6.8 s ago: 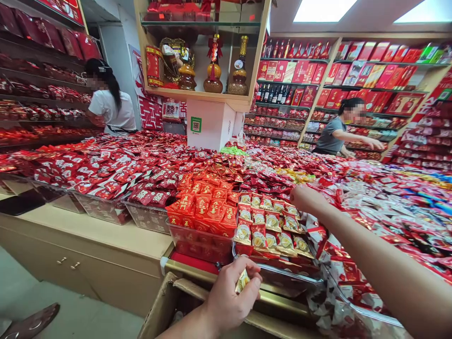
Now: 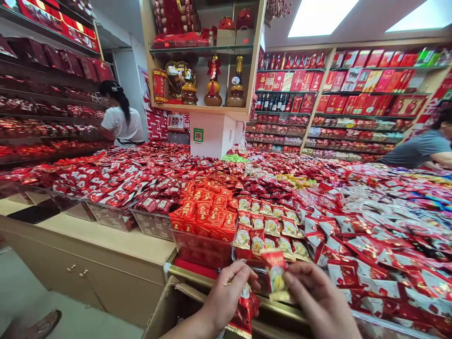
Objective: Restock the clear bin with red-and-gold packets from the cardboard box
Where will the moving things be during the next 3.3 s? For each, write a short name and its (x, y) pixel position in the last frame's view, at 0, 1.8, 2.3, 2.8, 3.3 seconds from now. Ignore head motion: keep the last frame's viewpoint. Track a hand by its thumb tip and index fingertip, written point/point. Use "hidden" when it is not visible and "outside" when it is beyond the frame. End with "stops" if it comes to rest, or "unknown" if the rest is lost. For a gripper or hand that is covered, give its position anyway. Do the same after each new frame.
red-and-gold candy packet: hidden (234, 267) (246, 286) (256, 267) (249, 266)
red-and-gold candy packet: (244, 309) (233, 299) (240, 321) (241, 316) (232, 292)
left hand: (251, 266)/(257, 280) (225, 250)/(244, 244) (233, 257)/(250, 243) (261, 274)/(253, 262) (250, 261)/(244, 258)
right hand: (283, 275)/(284, 273) (233, 272)/(234, 243) (248, 283)/(246, 274) (267, 263)/(273, 270) (256, 275)/(257, 275)

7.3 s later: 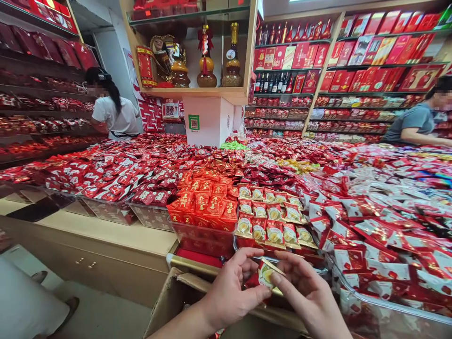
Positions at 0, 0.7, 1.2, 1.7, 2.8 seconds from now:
red-and-gold candy packet: (267, 276) (265, 281) (261, 303) (258, 304) (272, 243)
left hand: (273, 294)/(265, 257) (261, 266)/(252, 243) (261, 272)/(260, 261) (249, 248)/(258, 235) (251, 261)/(253, 243)
right hand: (275, 274)/(274, 265) (275, 286)/(272, 286) (265, 308)/(264, 277) (265, 307)/(263, 286) (275, 259)/(279, 263)

